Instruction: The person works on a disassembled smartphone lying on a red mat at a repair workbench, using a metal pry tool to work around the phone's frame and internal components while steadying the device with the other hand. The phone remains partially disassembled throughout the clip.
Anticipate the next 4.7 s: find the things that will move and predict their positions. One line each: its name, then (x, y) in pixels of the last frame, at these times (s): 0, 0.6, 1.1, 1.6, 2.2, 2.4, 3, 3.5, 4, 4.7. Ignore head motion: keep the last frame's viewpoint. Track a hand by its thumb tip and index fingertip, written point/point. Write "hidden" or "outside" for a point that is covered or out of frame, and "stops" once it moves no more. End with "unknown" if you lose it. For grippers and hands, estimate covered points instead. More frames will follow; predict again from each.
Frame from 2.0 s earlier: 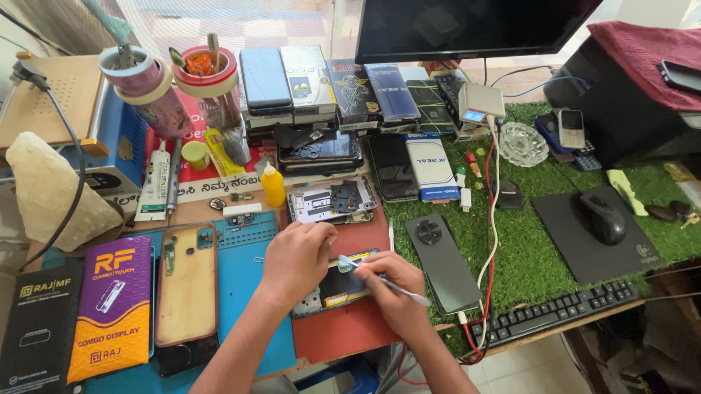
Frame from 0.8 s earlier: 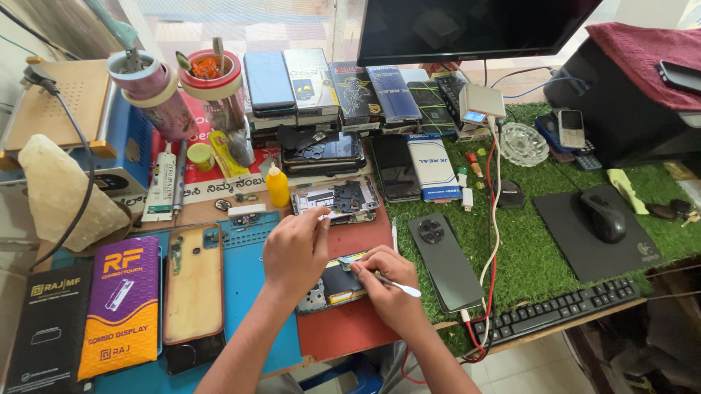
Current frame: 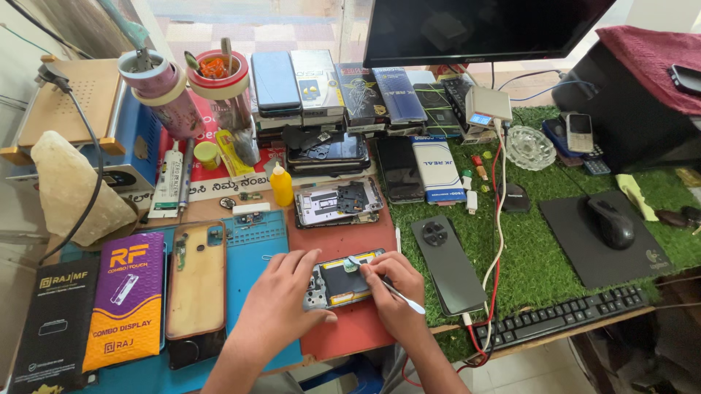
left hand: (329, 321)/(317, 247) (330, 316)/(311, 253) (337, 310)/(313, 253) (338, 312)/(314, 258) (336, 310)/(335, 266) (339, 310)/(346, 277) stops
right hand: (367, 269)/(371, 274) (356, 272)/(361, 275) (379, 265)/(384, 272) (369, 268)/(375, 274) (366, 270)/(367, 270) (380, 263)/(380, 261) (372, 275)/(380, 275) (365, 279)/(373, 280) stops

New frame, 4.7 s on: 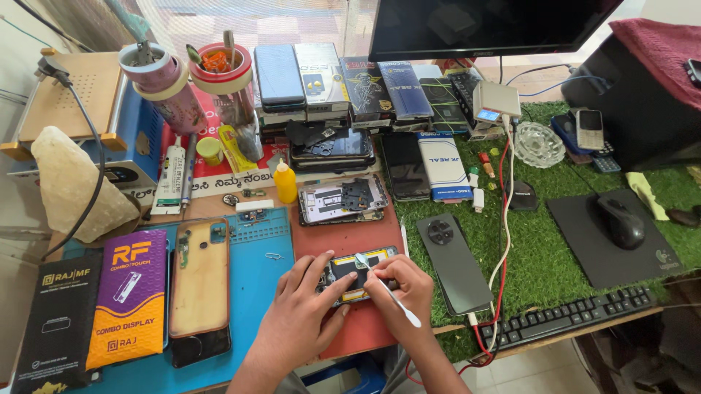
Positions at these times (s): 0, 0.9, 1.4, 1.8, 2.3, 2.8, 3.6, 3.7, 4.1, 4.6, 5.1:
metal pry tool: (389, 291) (390, 291) (381, 290) (386, 290) (394, 289) (402, 289) (382, 291) (381, 290) (375, 293) (379, 293) (385, 293)
left hand: (342, 310)/(350, 276) (342, 311)/(349, 277) (341, 310)/(349, 276) (342, 311)/(350, 276) (343, 311)/(351, 279) (343, 257)/(343, 256) (338, 251)/(330, 249) (336, 252)/(335, 237) (352, 318)/(326, 243) (351, 312)/(324, 247) (352, 311)/(326, 246)
right hand: (370, 277)/(381, 279) (370, 277)/(379, 280) (362, 280)/(369, 279) (367, 279)/(375, 281) (373, 274)/(379, 275) (383, 274)/(389, 274) (364, 280)/(371, 278) (363, 280)/(370, 279) (357, 283)/(364, 281) (362, 281)/(369, 282) (365, 281)/(371, 282)

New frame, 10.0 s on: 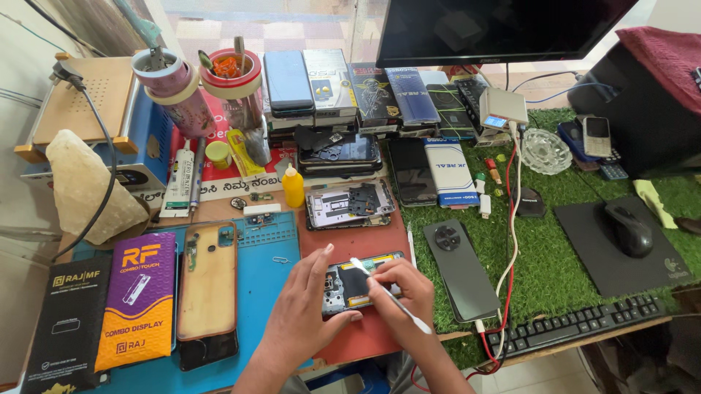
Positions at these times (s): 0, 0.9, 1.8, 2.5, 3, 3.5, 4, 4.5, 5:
metal pry tool: (391, 295) (413, 299) (400, 294) (384, 293) (374, 294) (379, 296) (379, 297) (371, 300) (370, 297)
left hand: (357, 316)/(327, 246) (336, 285)/(331, 282) (329, 270)/(321, 267) (355, 314)/(309, 251) (355, 314)/(312, 253) (355, 313)/(313, 253) (354, 314)/(314, 253) (347, 314)/(316, 254) (348, 314)/(315, 254)
right hand: (372, 280)/(378, 281) (390, 292)/(396, 291) (379, 280)/(381, 281) (364, 285)/(370, 282) (355, 285)/(362, 283) (363, 285)/(371, 286) (361, 283)/(368, 285) (354, 287)/(361, 286) (353, 286)/(361, 286)

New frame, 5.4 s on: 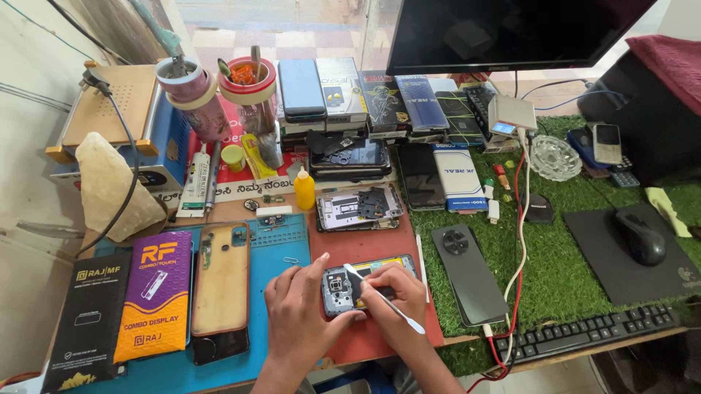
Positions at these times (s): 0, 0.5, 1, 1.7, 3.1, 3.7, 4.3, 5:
metal pry tool: (384, 299) (373, 303) (373, 303) (380, 298) (394, 307) (378, 301) (379, 302) (370, 302)
left hand: (360, 317)/(324, 257) (350, 315)/(325, 257) (351, 317)/(324, 257) (358, 315)/(322, 256) (339, 296)/(339, 290) (340, 298)/(309, 272) (349, 308)/(312, 264) (345, 307)/(314, 261)
right hand: (364, 285)/(373, 287) (355, 292)/(362, 290) (356, 292)/(365, 292) (361, 287)/(367, 287) (368, 302)/(373, 302) (359, 291)/(366, 289) (360, 289)/(368, 290) (355, 292)/(361, 290)

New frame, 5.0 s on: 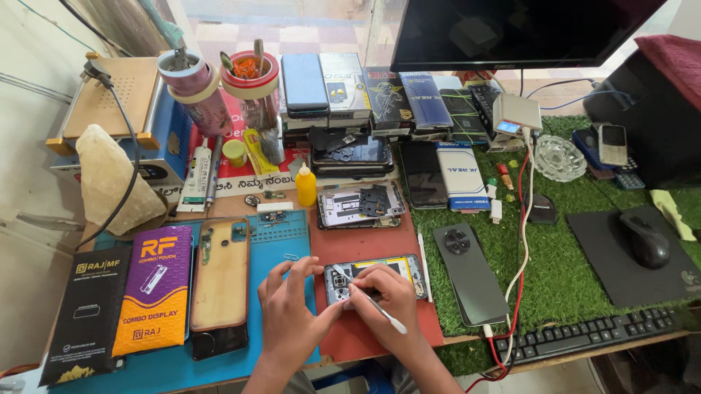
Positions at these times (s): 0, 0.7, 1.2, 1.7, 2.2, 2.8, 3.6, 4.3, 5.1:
metal pry tool: (370, 300) (376, 299) (373, 298) (373, 300) (378, 297) (385, 297) (372, 299) (377, 298) (384, 298)

